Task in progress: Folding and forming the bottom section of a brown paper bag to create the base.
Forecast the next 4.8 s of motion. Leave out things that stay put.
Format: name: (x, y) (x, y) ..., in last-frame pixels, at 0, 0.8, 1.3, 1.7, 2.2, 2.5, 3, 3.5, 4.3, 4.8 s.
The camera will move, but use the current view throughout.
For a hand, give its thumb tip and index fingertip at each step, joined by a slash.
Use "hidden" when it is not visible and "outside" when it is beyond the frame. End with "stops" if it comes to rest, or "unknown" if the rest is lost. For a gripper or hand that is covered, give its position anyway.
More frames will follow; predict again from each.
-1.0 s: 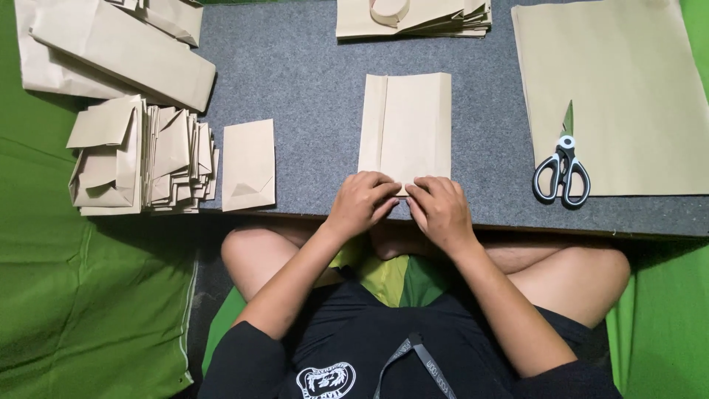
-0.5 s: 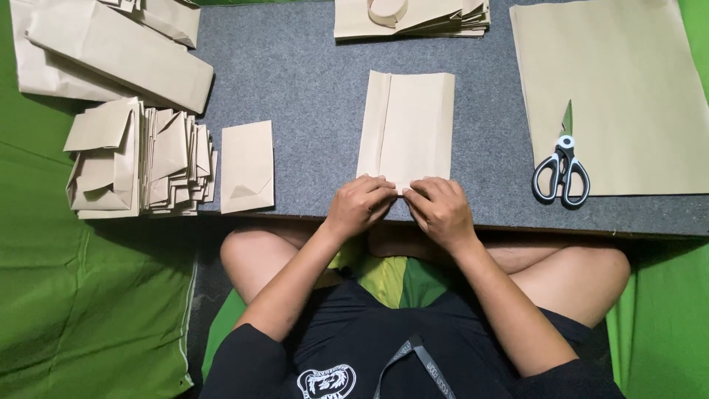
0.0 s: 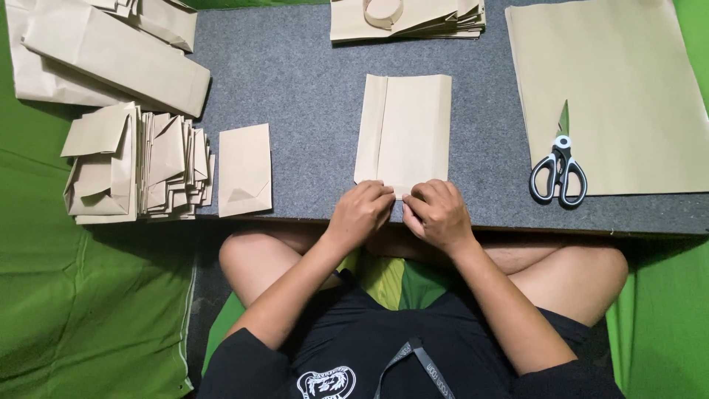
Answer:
flat brown paper bag with folded corners: (403, 136) (354, 156) (355, 156) (356, 157) (356, 158) (355, 157) (354, 167) (352, 178) (359, 159) (357, 157)
left hand: (390, 202)/(393, 197) (400, 209)/(406, 193) (408, 201)/(413, 190) (408, 199)/(411, 186) (407, 194)/(409, 180) (409, 195)/(411, 183) (413, 217)/(415, 192) (408, 197)/(414, 157) (414, 178)/(417, 132) (416, 178)/(416, 131)
right hand: (406, 200)/(409, 201) (412, 192)/(409, 184) (417, 189)/(416, 177) (414, 184)/(419, 178) (414, 186)/(417, 177) (416, 186)/(415, 180) (422, 193)/(417, 180) (415, 181)/(418, 167) (421, 167)/(420, 157) (421, 199)/(424, 172)

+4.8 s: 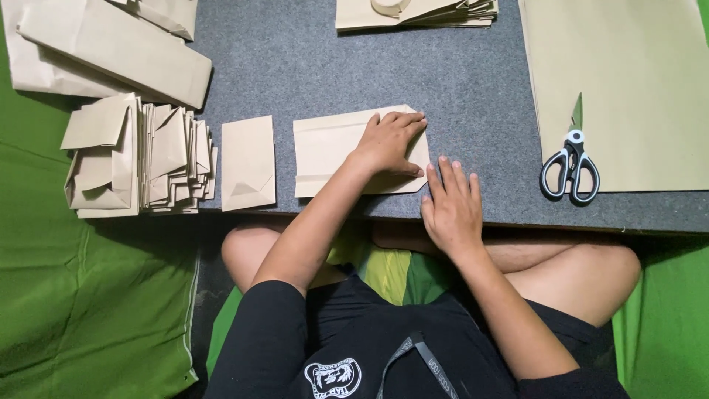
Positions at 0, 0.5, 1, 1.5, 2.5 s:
right hand: (426, 197)/(430, 168) (423, 176)/(427, 152) (419, 145)/(422, 126) (418, 146)/(421, 126) (421, 189)/(430, 163)

